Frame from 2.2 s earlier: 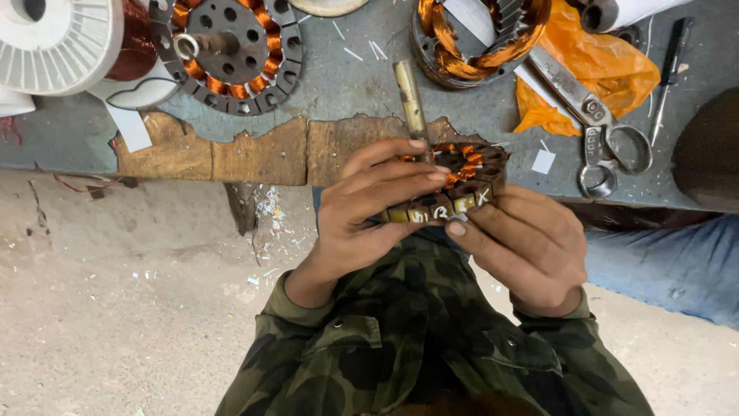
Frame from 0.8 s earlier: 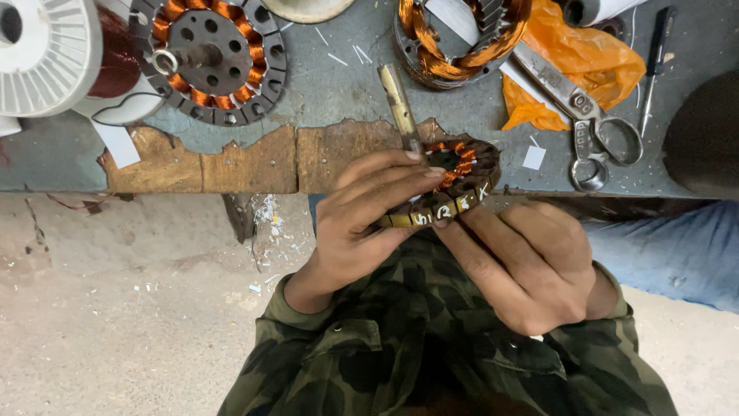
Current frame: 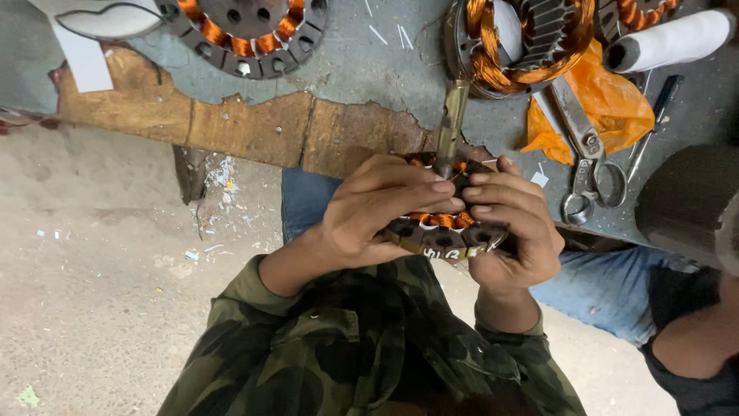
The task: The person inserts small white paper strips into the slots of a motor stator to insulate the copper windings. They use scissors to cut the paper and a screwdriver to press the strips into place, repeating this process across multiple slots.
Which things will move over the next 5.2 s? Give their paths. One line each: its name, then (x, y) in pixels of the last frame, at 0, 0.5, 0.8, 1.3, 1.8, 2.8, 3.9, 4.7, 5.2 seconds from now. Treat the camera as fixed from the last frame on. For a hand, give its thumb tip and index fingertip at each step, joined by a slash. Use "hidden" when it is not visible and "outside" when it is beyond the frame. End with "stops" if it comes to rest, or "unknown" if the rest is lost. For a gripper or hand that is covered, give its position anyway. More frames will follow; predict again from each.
copper-wound stator with shaft and white lettering: (442, 208) (442, 206) (448, 188) (450, 176) (445, 206) (438, 195) (437, 176) (425, 173) (425, 178)
left hand: (441, 244)/(442, 187) (441, 240)/(446, 193) (446, 229)/(457, 171) (453, 214)/(460, 153) (443, 244)/(454, 209) (439, 234)/(447, 192) (434, 200)/(437, 162) (416, 198)/(419, 165) (420, 207)/(424, 168)
right hand: (470, 215)/(487, 204) (461, 218)/(480, 200) (441, 217)/(469, 213) (458, 183)/(471, 191) (460, 218)/(498, 219) (456, 202)/(507, 166) (440, 212)/(469, 190) (491, 379)/(527, 387) (470, 188)/(490, 162)

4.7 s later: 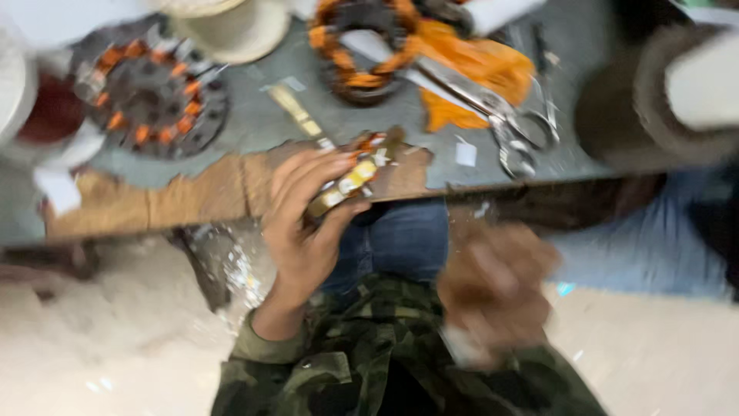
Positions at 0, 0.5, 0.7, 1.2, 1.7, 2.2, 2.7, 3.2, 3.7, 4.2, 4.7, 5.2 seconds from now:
copper-wound stator with shaft and white lettering: (352, 174) (351, 177) (352, 184) (332, 171) (374, 174) (378, 178) (376, 163) (377, 162) (376, 169) (374, 172) (378, 173) (381, 175)
left hand: (359, 202)/(338, 167) (363, 207)/(341, 167) (352, 205)/(281, 165) (368, 254)/(303, 185) (349, 196)/(349, 152) (390, 206)/(380, 148) (387, 177)/(382, 142) (390, 178)/(381, 135) (382, 187)/(373, 146) (380, 191)/(369, 151) (388, 196)/(375, 150) (390, 200)/(377, 156)
right hand: (457, 328)/(487, 318) (395, 171)/(395, 139) (395, 185)/(402, 168) (359, 239)/(354, 231) (422, 172)/(434, 162) (405, 182)/(418, 181) (423, 162)/(426, 167) (469, 358)/(453, 348) (501, 407)/(490, 401) (514, 399)/(486, 391) (445, 224)/(464, 212) (415, 213)/(421, 218)

